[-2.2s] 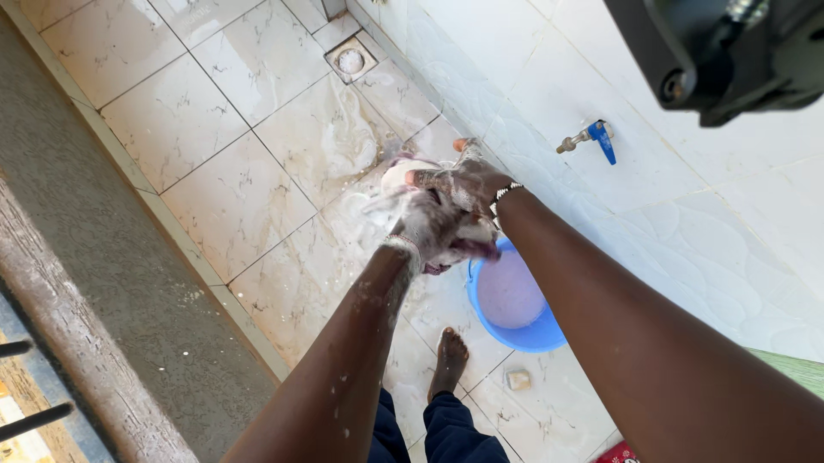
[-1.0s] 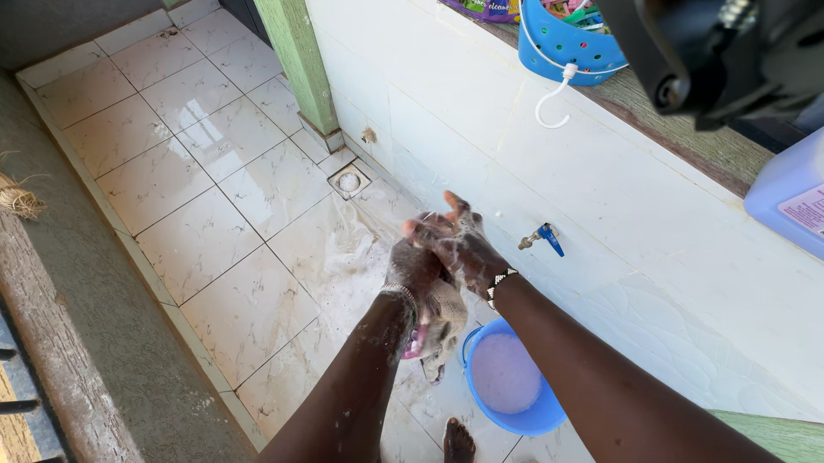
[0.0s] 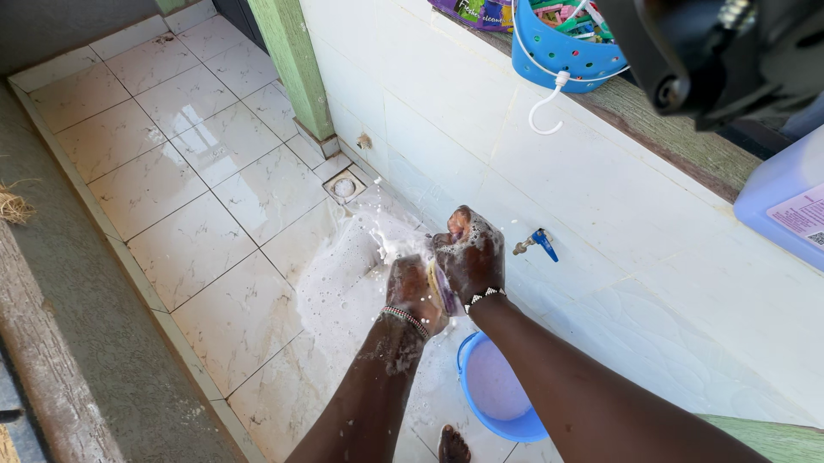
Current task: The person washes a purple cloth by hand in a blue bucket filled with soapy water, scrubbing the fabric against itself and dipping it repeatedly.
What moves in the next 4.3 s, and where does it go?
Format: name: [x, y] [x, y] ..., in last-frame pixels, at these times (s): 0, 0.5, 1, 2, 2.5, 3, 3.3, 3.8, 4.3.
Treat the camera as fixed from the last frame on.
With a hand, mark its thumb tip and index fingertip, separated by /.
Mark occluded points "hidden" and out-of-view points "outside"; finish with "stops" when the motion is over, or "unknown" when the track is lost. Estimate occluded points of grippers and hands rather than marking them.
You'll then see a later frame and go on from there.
purple cloth: [440, 280] [390, 284] [429, 265] [403, 261] [420, 284] [409, 327] [421, 334] [394, 294] [401, 264]
left hand: [425, 258]/[450, 263] [396, 256]/[426, 265] [440, 292]/[435, 275] [386, 260]/[399, 259] [438, 267]/[440, 270] [385, 268]/[395, 273] [386, 253]/[425, 275] [393, 268]/[413, 262] [437, 277]/[439, 273]
right hand: [430, 239]/[448, 242] [424, 281]/[409, 255] [422, 283]/[424, 258] [390, 324]/[374, 308] [434, 241]/[434, 253] [404, 298]/[398, 271] [413, 315]/[398, 281] [392, 330]/[384, 317] [419, 242]/[428, 253]

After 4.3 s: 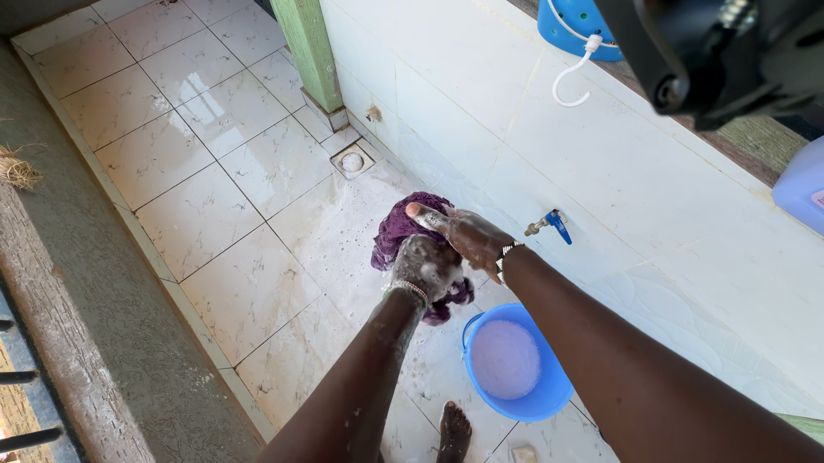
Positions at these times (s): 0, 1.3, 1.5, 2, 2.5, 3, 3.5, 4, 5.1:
purple cloth: [412, 238] [413, 262] [428, 228] [356, 227] [384, 168] [417, 129] [439, 139] [445, 216] [453, 283]
left hand: [450, 252]/[452, 248] [386, 229]/[445, 224] [387, 213]/[443, 195] [396, 179]/[414, 181] [412, 167]/[424, 167] [433, 166]/[442, 150] [437, 155]/[442, 163] [451, 180]/[477, 170] [464, 284]/[447, 290]
right hand: [431, 216]/[441, 227] [420, 268]/[395, 230] [429, 280]/[431, 230] [433, 284]/[436, 231] [428, 241]/[443, 200] [411, 243]/[399, 225] [433, 237]/[421, 233] [448, 246]/[403, 263] [421, 257]/[428, 234]

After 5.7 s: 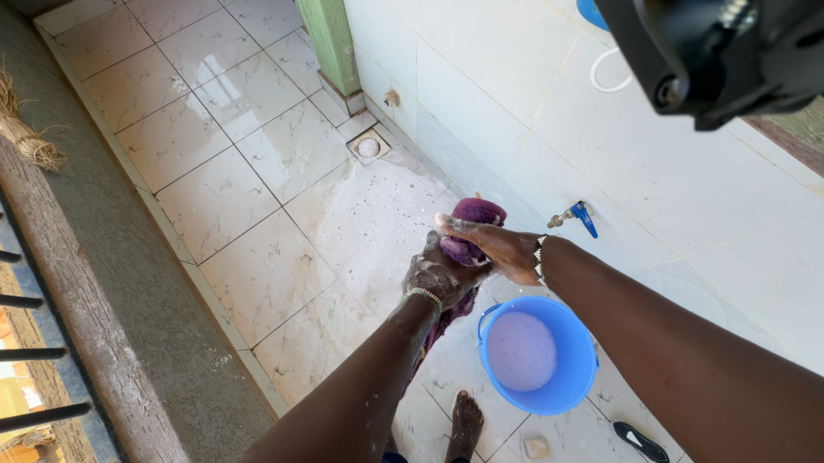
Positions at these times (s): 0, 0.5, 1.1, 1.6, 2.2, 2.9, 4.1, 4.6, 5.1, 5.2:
purple cloth: [461, 264] [469, 316] [472, 325] [427, 322] [454, 309] [473, 352] [292, 357] [258, 329] [289, 350] [293, 349]
blue plastic bucket: [537, 354] [537, 354] [537, 354] [537, 354] [537, 354] [542, 349] [343, 341] [243, 261] [344, 311] [372, 332]
left hand: [496, 275]/[455, 243] [479, 239]/[512, 249] [476, 265]/[510, 287] [472, 313]/[453, 301] [472, 317]/[450, 294] [493, 337]/[472, 322] [288, 323]/[279, 335] [250, 294]/[244, 294] [287, 308]/[282, 313] [292, 308]/[288, 312]
right hand: [443, 220]/[443, 233] [517, 210]/[467, 197] [466, 230]/[456, 217] [444, 253]/[452, 258] [498, 304]/[481, 319] [496, 397]/[504, 389] [356, 294]/[349, 300] [309, 247]/[303, 250] [399, 310]/[393, 315] [421, 324]/[415, 327]

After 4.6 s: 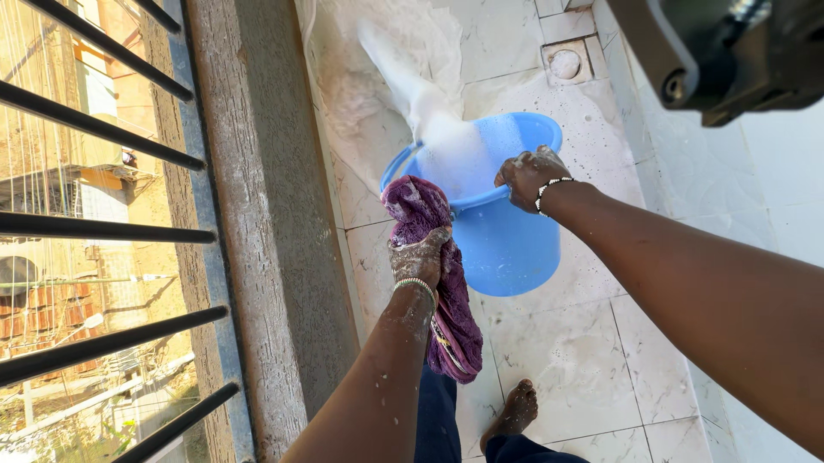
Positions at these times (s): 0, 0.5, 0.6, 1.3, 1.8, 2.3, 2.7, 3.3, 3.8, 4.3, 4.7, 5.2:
purple cloth: [438, 273] [460, 313] [463, 313] [560, 363] outside outside outside [581, 422] [593, 386] [583, 402] outside outside
blue plastic bucket: [489, 199] [554, 313] [570, 352] [594, 341] outside outside outside [663, 432] [616, 400] [658, 379] [637, 369] [637, 369]
left hand: [450, 229]/[434, 219] [483, 268]/[461, 260] [488, 270]/[466, 261] [611, 339]/[562, 301] outside outside outside [631, 434]/[614, 385] [646, 390]/[620, 347] [625, 408]/[609, 374] outside outside
right hand: [519, 192]/[504, 189] [582, 321]/[565, 317] [598, 349]/[581, 343] [603, 367]/[590, 351] outside outside outside outside/[595, 462] [610, 443]/[610, 437] [613, 411]/[610, 394] outside outside

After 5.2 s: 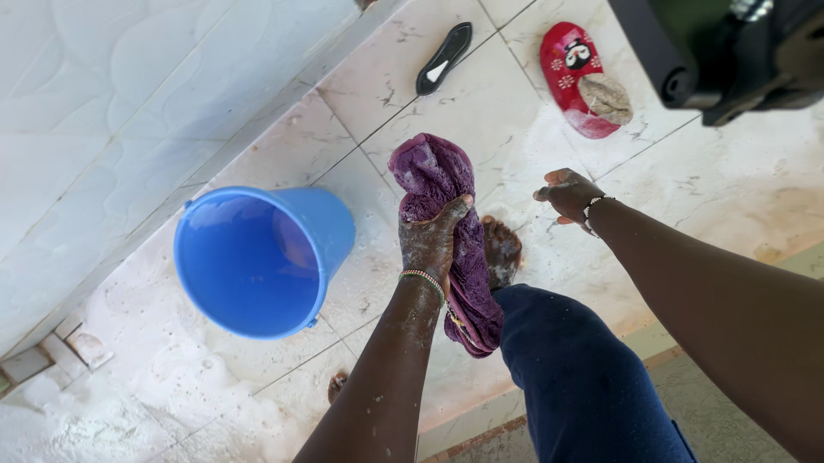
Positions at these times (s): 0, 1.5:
purple cloth: [448, 238] outside
red patterned slipper: [582, 81] outside

